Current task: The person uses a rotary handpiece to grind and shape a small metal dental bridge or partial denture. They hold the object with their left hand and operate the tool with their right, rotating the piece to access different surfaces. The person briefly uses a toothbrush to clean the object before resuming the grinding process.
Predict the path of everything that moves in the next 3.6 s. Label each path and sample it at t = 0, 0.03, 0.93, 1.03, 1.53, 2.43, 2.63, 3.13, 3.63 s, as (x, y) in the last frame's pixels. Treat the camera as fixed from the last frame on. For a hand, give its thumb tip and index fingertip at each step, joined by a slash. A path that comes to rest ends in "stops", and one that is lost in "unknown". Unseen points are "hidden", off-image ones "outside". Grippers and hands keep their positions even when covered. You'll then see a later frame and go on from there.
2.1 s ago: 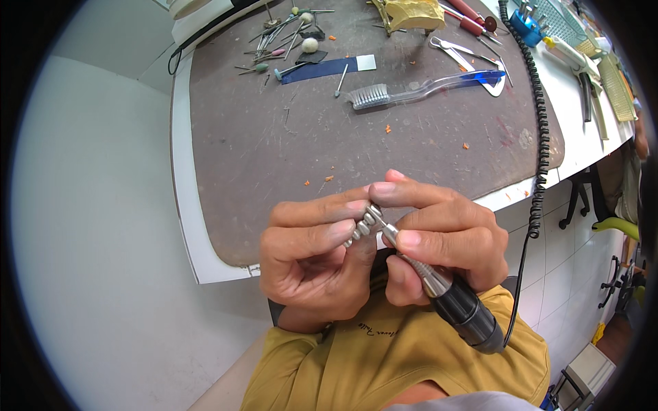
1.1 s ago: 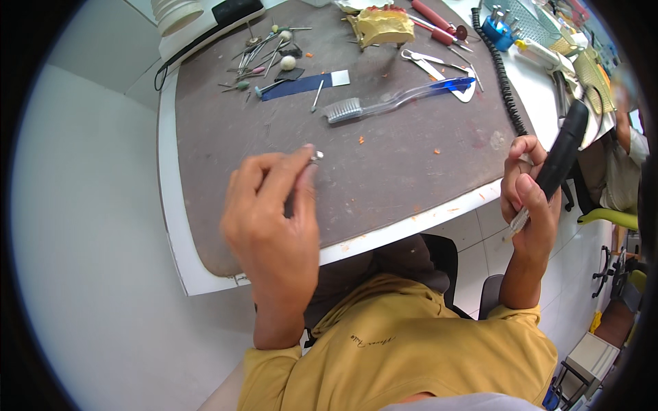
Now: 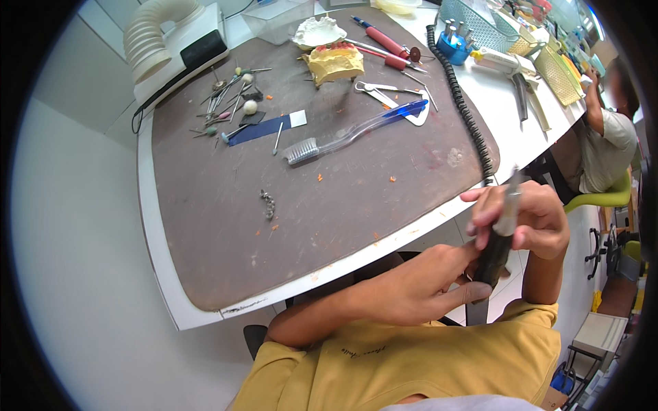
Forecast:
black and silver rotary handpiece: (496, 249) (493, 249) (461, 237) (458, 243) (456, 256) (458, 269) (458, 266) (455, 264) (420, 270)
yellow dental model on articulator: (334, 64) (334, 64) (334, 64) (334, 64) (334, 64) (361, 51) (363, 51) (350, 43) (350, 43)
metal grinding bur: (515, 171) (503, 173) (465, 170) (457, 168) (429, 166) (377, 165) stops
thin pointed metal bur: hidden hidden hidden hidden hidden (325, 82) (325, 82) (331, 93) (342, 113)
left hand: (480, 293)/(494, 259) (480, 295)/(495, 262) (470, 274)/(465, 240) (469, 273)/(465, 238) (460, 277)/(464, 237) (454, 288)/(468, 250) (454, 286)/(467, 249) (452, 285)/(462, 250) (432, 291)/(435, 247)
right hand: (526, 248)/(483, 223) (518, 249)/(478, 224) (459, 249)/(464, 212) (456, 242)/(456, 195) (409, 128)/(415, 140) (373, 58)/(357, 31) (374, 55)/(361, 33) (335, 85)/(326, 78) (338, 110)/(332, 104)

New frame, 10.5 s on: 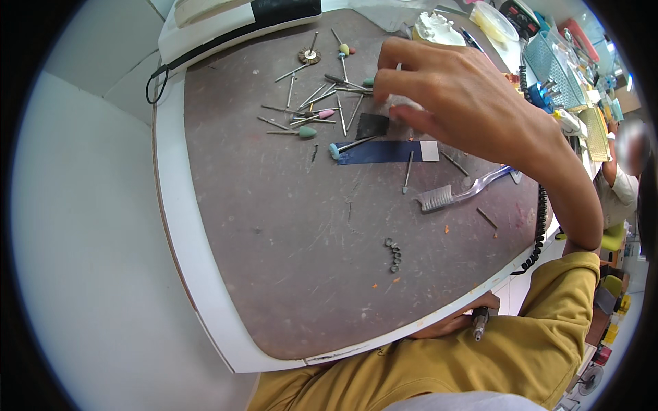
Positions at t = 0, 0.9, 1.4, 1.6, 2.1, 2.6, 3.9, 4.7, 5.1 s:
black and silver rotary handpiece: hidden hidden (475, 314) (477, 307) (472, 290) (468, 294) (474, 290) (471, 283) (488, 287)
thin pointed metal bur: (455, 164) (471, 174) (480, 180) (510, 195) (470, 172) (439, 164) (523, 224) (523, 240) (523, 239)
white ball polishing bur: (397, 102) (415, 100) stops
right hand: (401, 108)/(393, 89) (464, 156)/(473, 151) (484, 172)/(484, 173) (514, 181)/(508, 173) (501, 181)/(493, 175) (464, 156)/(465, 150) (528, 240)/(525, 215) (532, 248)/(524, 233) (534, 241)/(523, 228)

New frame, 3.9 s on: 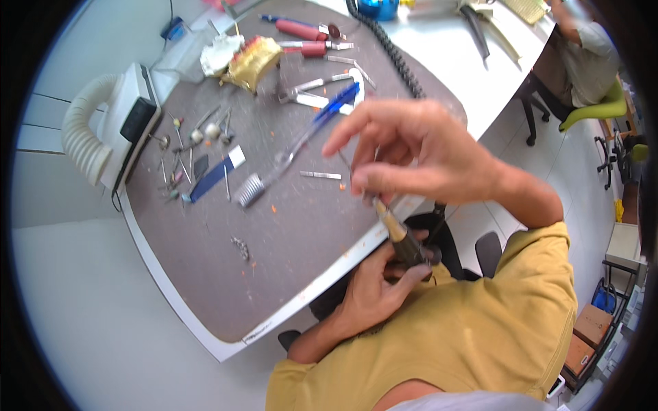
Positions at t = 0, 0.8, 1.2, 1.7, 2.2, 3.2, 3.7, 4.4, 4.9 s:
black and silver rotary handpiece: (405, 245) (393, 238) (398, 240) (404, 234) (403, 234) (404, 233) (396, 231) (389, 231) (307, 242)
thin pointed metal bur: (347, 164) (359, 181) (356, 180) (349, 176) (346, 161) (326, 179) (336, 162) (310, 172) (216, 217)
left hand: (425, 267)/(419, 232) (417, 263)/(415, 234) (425, 265)/(421, 233) (430, 268)/(434, 231) (429, 268)/(434, 231) (430, 270)/(439, 232) (432, 259)/(438, 238) (419, 264)/(430, 222) (334, 274)/(360, 207)
right hand: (362, 179)/(337, 154) (370, 186)/(350, 173) (359, 179)/(343, 170) (334, 170)/(330, 160) (332, 142)/(328, 143) (307, 165)/(331, 173) (370, 256)/(411, 215) (375, 175)/(384, 148) outside

